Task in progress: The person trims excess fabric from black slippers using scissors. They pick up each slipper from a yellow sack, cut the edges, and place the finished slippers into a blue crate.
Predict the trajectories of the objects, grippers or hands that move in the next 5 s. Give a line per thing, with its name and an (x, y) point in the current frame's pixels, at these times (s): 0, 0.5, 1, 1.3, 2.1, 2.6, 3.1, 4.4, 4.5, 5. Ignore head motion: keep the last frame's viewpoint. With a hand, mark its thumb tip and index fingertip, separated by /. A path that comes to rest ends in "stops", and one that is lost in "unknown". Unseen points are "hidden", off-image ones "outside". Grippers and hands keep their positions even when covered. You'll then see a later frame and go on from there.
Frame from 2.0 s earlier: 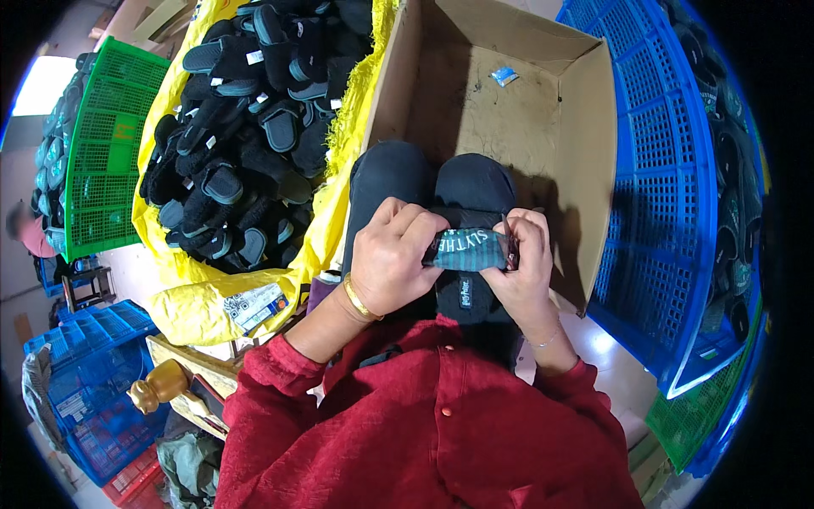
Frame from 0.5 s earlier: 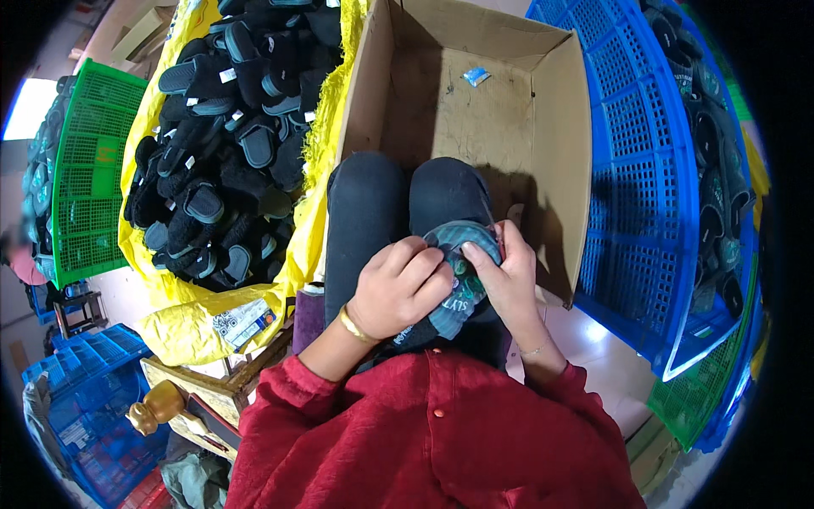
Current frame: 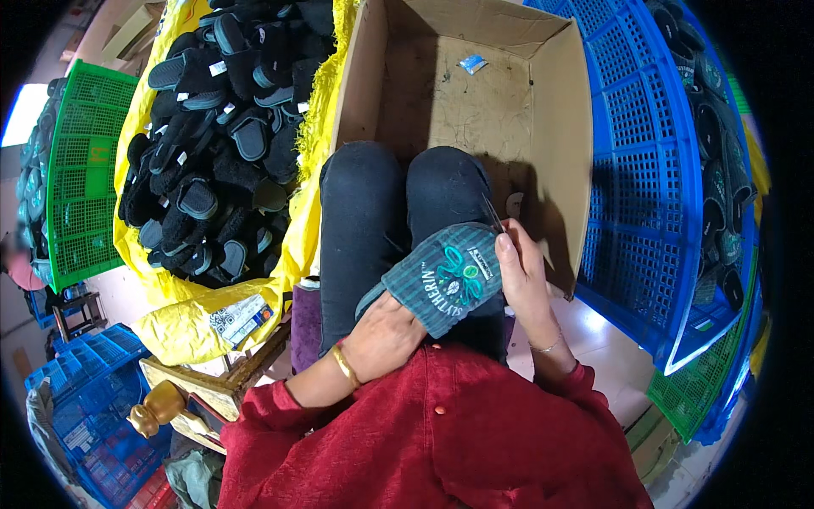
green plaid slipper with black lining: (439, 280) (448, 272) (439, 282) (441, 275) (438, 255) (438, 248) (618, 189) hidden hidden hidden
green plaid slipper with black lining: hidden hidden hidden hidden hidden hidden hidden hidden (281, 221) (232, 224)
small thread scissors: (493, 215) (506, 215) (499, 228) (510, 215) (542, 211) (529, 203) hidden (520, 215) (520, 216) (494, 168)
left hand: (423, 325)/(444, 297) (475, 289)/(498, 260) (454, 303)/(481, 276) (472, 294)/(498, 261) (356, 263)/(357, 222) (352, 250)/(362, 216) (258, 208)/(262, 201) (310, 246)/(305, 240) (293, 230)/(277, 224) (207, 259)/(205, 237)
right hand: (498, 233)/(495, 241) (513, 233)/(494, 231) (496, 238)/(495, 239) (499, 228)/(495, 229) (541, 223)/(520, 223) (539, 220)/(519, 217) (659, 240)/(674, 218) (503, 214)/(501, 215) (501, 212)/(498, 214) (475, 170)/(451, 181)

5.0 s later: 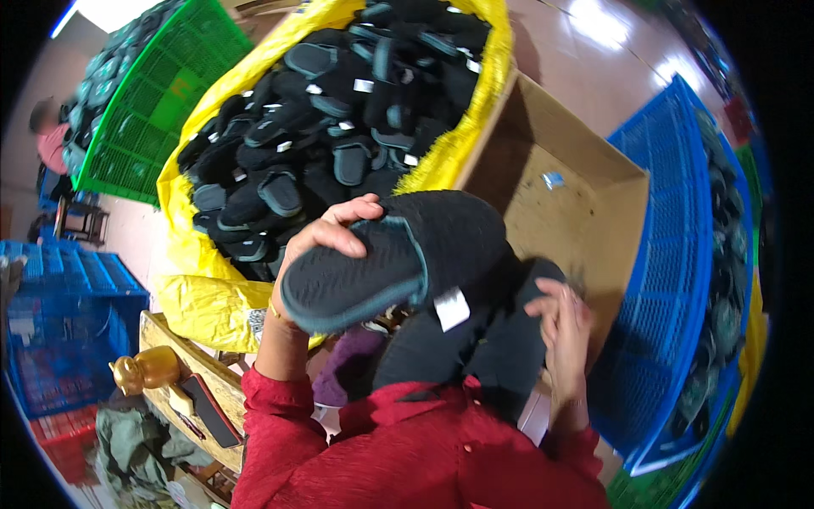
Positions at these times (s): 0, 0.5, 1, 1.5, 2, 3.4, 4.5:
green plaid slipper with black lining: (397, 258) (466, 362) (494, 382) (468, 386) (483, 385) (472, 402) (470, 398)
small thread scissors: (575, 290) (550, 344) (542, 375) (537, 387) (539, 385) (536, 397) (537, 394)
left hand: (355, 277)/(358, 255) (428, 340)/(454, 338) (494, 397)/(512, 371) (503, 344)/(499, 342) (502, 354)/(501, 350) (505, 386)/(501, 384) (484, 394)/(485, 384)
right hand: (563, 287)/(541, 288) (517, 370)/(526, 340) (509, 397)/(518, 365) (505, 400)/(515, 372) stops

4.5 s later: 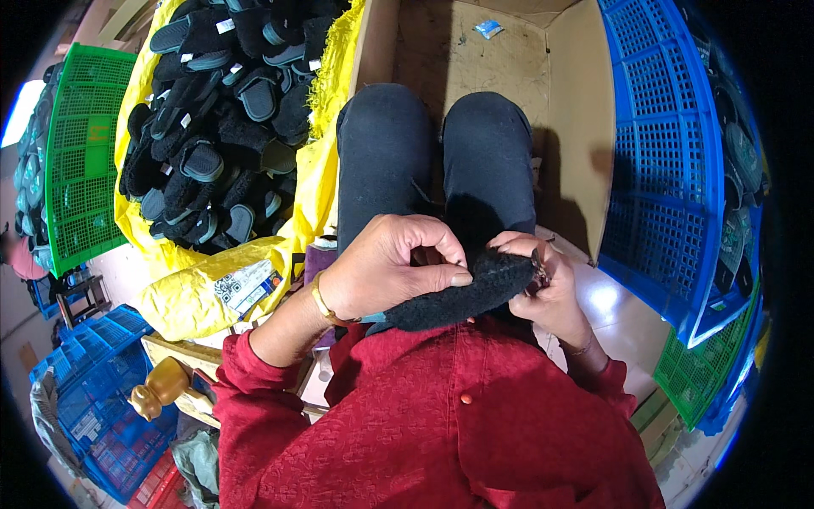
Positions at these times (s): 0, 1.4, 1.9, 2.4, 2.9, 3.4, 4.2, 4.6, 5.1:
green plaid slipper with black lining: (448, 294) (446, 284) (475, 239) (466, 244) (467, 254) (474, 250) (462, 263) stops
small thread scissors: (539, 266) (535, 257) (545, 164) (550, 204) (545, 223) stops
left hand: (459, 283)/(458, 270) (464, 162)/(448, 125) (436, 297)/(476, 219) (449, 268)/(452, 209) (465, 228)/(456, 225) (482, 254)/(481, 221) (471, 231)/(478, 218) (467, 230)/(472, 217) (455, 253)/(467, 225)
right hand: (506, 289)/(504, 249) (496, 285)/(506, 239) (530, 178)/(521, 180) (515, 236)/(517, 202) (512, 252)/(511, 216) stops

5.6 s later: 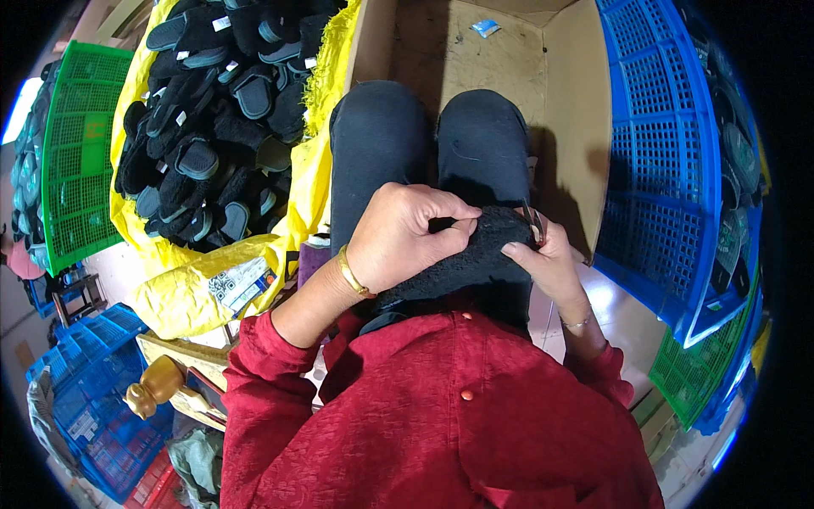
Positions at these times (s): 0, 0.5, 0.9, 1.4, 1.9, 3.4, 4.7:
green plaid slipper with black lining: (458, 261) (458, 263) (448, 265) (493, 217) (532, 208) (453, 183) (458, 210)
small thread scissors: (534, 225) (530, 223) (531, 227) (621, 213) hidden (494, 152) (487, 191)
left hand: (468, 231)/(472, 217) (469, 227)/(469, 212) (461, 228)/(465, 209) (515, 269)/(559, 235) (515, 200)/(501, 198) (459, 220)/(453, 182) (428, 256)/(421, 217)
right hand: (501, 250)/(501, 218) (497, 248)/(499, 219) (497, 250)/(498, 219) (617, 226)/(588, 205) (557, 259)/(588, 216) (462, 192)/(462, 168) (472, 250)/(490, 209)

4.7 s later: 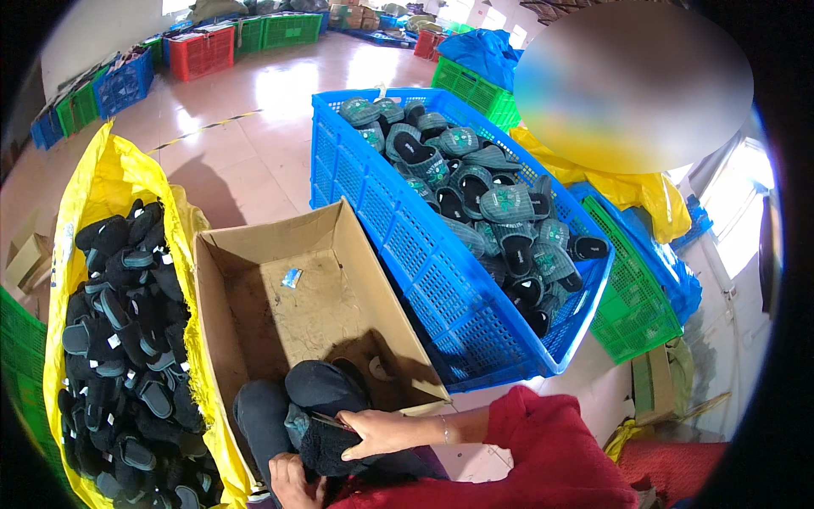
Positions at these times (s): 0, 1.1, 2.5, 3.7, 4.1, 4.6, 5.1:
green plaid slipper with black lining: (320, 442) (277, 443) (300, 451) (339, 462) (329, 446) (317, 421) (303, 411)
small thread scissors: (331, 421) (288, 409) hidden (343, 442) (338, 423) (333, 387) (339, 412)
left hand: (323, 476)/(301, 457) (387, 488)/(381, 484) (318, 493)/(288, 457) (324, 486)/(317, 461) (320, 459)/(305, 448) (297, 416)/(287, 415) (279, 395)/(268, 377)
right hand: (342, 459)/(342, 428) (284, 459)/(275, 433) (325, 439)/(308, 418) (361, 468)/(342, 434) (338, 438)/(334, 416) (322, 404)/(328, 398) (328, 428)/(334, 423)

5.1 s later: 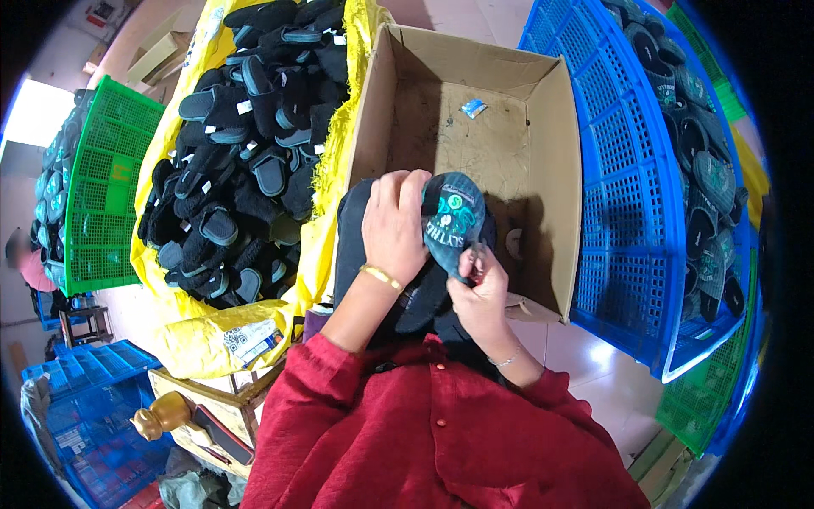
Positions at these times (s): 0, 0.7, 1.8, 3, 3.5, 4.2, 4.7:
green plaid slipper with black lining: (441, 242) (446, 298) (437, 301) (442, 318) (469, 294) stops
small thread scissors: (477, 263) (494, 257) (489, 241) (503, 267) (560, 252) (559, 256) (572, 256)
left hand: (424, 210)/(426, 182) (416, 296)/(421, 284) (462, 315)/(486, 286) (423, 303)/(415, 296) (414, 287)/(404, 244) (400, 267)/(412, 243) (405, 263)/(403, 259)
right hand: (453, 274)/(465, 273) (471, 261)/(478, 264) (489, 252)/(476, 265) (483, 286)/(478, 275) (549, 259)/(535, 264) (537, 285)/(529, 257) (545, 290)/(548, 257)

